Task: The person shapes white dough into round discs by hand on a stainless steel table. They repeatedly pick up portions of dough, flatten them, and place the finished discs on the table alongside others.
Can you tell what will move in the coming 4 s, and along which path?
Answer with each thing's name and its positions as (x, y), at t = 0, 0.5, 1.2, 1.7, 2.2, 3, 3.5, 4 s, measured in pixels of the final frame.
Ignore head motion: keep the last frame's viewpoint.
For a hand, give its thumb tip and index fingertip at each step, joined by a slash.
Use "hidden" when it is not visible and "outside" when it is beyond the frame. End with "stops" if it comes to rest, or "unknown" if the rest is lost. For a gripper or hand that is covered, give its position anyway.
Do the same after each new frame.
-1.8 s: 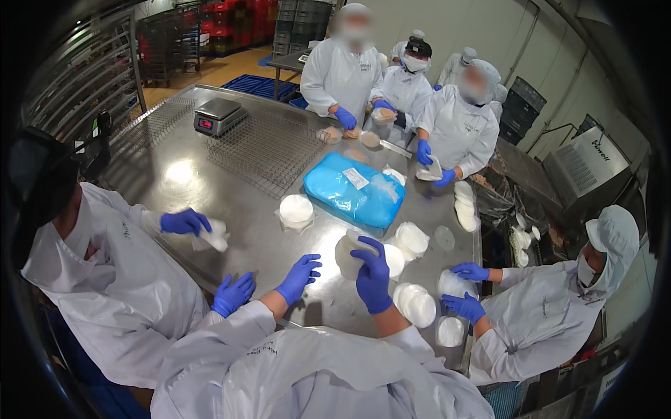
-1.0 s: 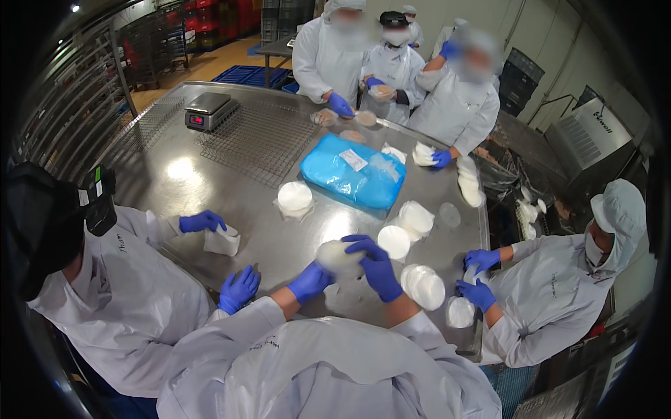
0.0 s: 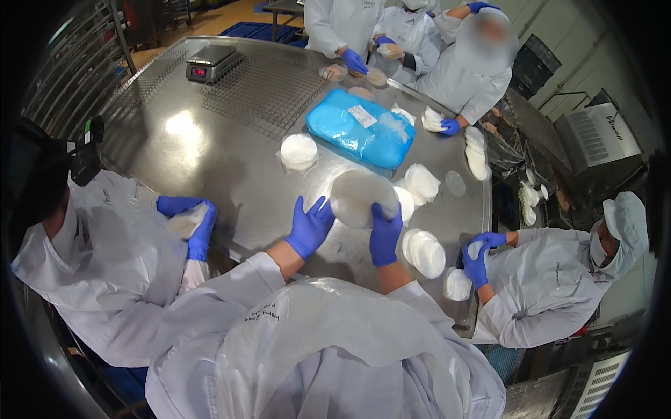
stack of white round sheets: (363, 199) (368, 190) (354, 227) (342, 229) (348, 231) stops
left hand: (304, 196)/(332, 195) (342, 182)/(357, 176) (329, 199)/(337, 197) (290, 258)/(282, 227) (292, 258)/(284, 226) (286, 256)/(274, 221) (291, 255)/(282, 223) (293, 254)/(283, 223)
right hand: (372, 207)/(379, 195) (380, 194)/(390, 179) (366, 218)/(360, 214) (352, 220)/(351, 215) (357, 227)/(353, 219) (358, 226)/(353, 216) stops

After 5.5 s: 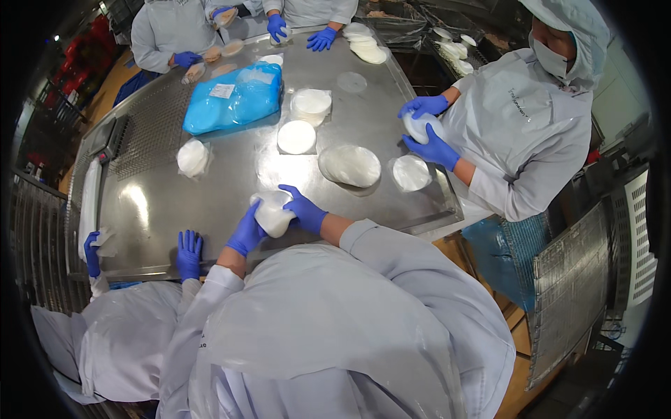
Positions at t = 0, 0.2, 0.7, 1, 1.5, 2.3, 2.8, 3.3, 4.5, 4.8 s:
stack of white round sheets: (273, 213) (252, 195) (249, 196) (251, 207) (248, 186) (249, 198) (253, 191) (241, 199) (237, 198) (244, 194)
left hand: (261, 204)/(270, 199) (241, 198)/(243, 184) (236, 211)/(234, 207) (237, 214)/(237, 200) (206, 212)/(210, 207) (232, 200)/(230, 193) (219, 199)/(220, 191) (231, 197)/(231, 190) (224, 205)/(225, 197) (237, 209)/(249, 204)
right hand: (282, 205)/(277, 186) (270, 187)/(255, 182) (262, 188)/(248, 179) (263, 201)/(247, 189) (261, 179)/(250, 168) (261, 186)/(250, 161) (265, 184)/(255, 161) (253, 175)/(251, 153) (252, 191)/(238, 192) (254, 186)/(245, 177)

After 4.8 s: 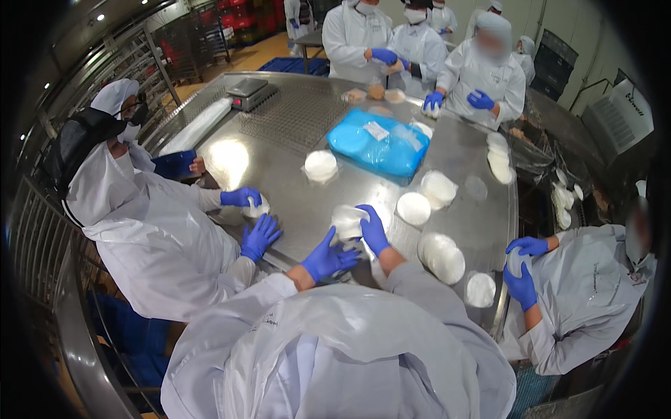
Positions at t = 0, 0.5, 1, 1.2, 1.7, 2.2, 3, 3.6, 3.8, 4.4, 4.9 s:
stack of white round sheets: (349, 222) (356, 204) (353, 234) (357, 240) (388, 240) (393, 281) (396, 293) (390, 291) (395, 289) stops
left hand: (339, 231)/(348, 233) (335, 221)/(342, 218) (341, 237)/(337, 227) (342, 241)/(347, 231) (376, 240)/(381, 240) (388, 274)/(392, 269) (392, 286)/(396, 283) unknown
right hand: (362, 222)/(359, 211) (375, 214)/(368, 197) (365, 236)/(365, 219) (366, 240)/(366, 222) (393, 248)/(417, 232) (406, 281)/(407, 277) (412, 295)/(413, 293) (405, 288)/(410, 284) stops

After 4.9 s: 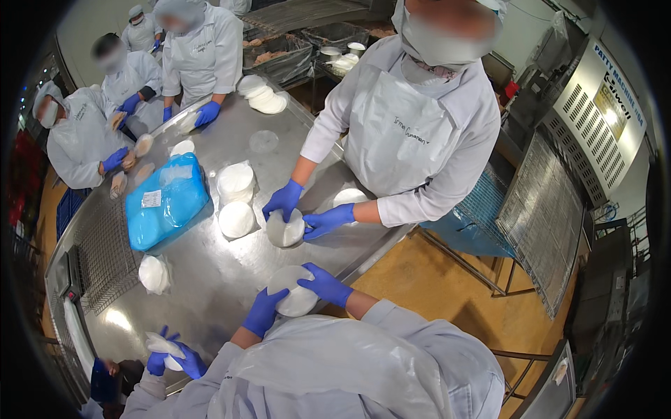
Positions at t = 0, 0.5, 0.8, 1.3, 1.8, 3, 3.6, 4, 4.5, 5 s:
stack of white round sheets: (292, 290) (295, 284) (294, 287) (295, 291) (170, 246) (255, 293) (239, 297) (220, 299) (232, 306) (242, 291)
left hand: (286, 291)/(287, 284) (286, 290)/(286, 279) (287, 292)/(286, 282) (290, 295)/(289, 284) (154, 272)/(149, 254) (221, 312)/(217, 304) (242, 300)/(216, 294) (216, 306)/(211, 296) (229, 316)/(222, 304) (215, 317)/(212, 309)
right hand: (298, 281)/(298, 270) (301, 276)/(302, 265) (301, 279)/(303, 270) (302, 285)/(305, 273) (197, 266)/(172, 282) (252, 285)/(243, 287) (241, 289)/(228, 287) (228, 290)/(216, 294) (234, 292)/(219, 284) (243, 276)/(235, 281)

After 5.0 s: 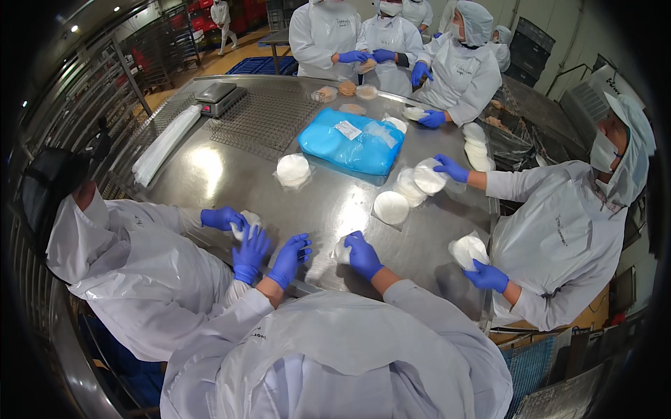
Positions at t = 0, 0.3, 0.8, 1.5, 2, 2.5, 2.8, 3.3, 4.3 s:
stack of white round sheets: (343, 250) (334, 244) (341, 256) (333, 229) (348, 218) (347, 254) (338, 248) (344, 241) (357, 229)
left hand: (303, 243)/(307, 236) (316, 250)/(315, 244) (307, 243)/(311, 239) (313, 232)/(324, 228) (314, 227)/(319, 221) (319, 242)/(327, 240) (344, 249)/(341, 240) (349, 255)/(353, 244) (350, 236)/(352, 224)
right hand: (356, 243)/(348, 239) (346, 238)/(341, 225) (350, 245)/(340, 242) (339, 234)/(346, 224) (358, 225)/(349, 219) (357, 244)/(352, 240) (346, 247)/(346, 243) (326, 250)/(324, 240) (328, 236)/(326, 225)

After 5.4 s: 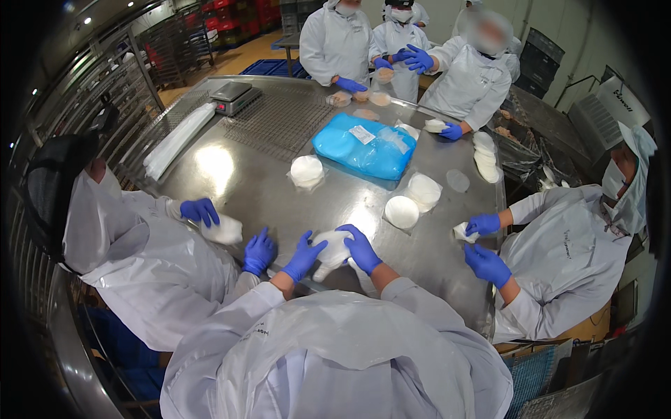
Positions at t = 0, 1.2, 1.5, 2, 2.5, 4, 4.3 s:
stack of white round sheets: (331, 249) (348, 253) (348, 256) (349, 258) (342, 236) (349, 239) (352, 252)
left hand: (322, 241)/(319, 234) (324, 266)/(318, 245) (321, 284)/(317, 256) (340, 261)/(343, 249) (315, 240)/(323, 243) (336, 239)/(340, 223) (317, 227)/(321, 222)
right hand: (344, 242)/(337, 233) (355, 244)/(351, 241) (356, 251)/(352, 247) (362, 252)/(358, 241) (355, 235)/(350, 222) (362, 238)/(358, 220) (361, 244)/(351, 235)

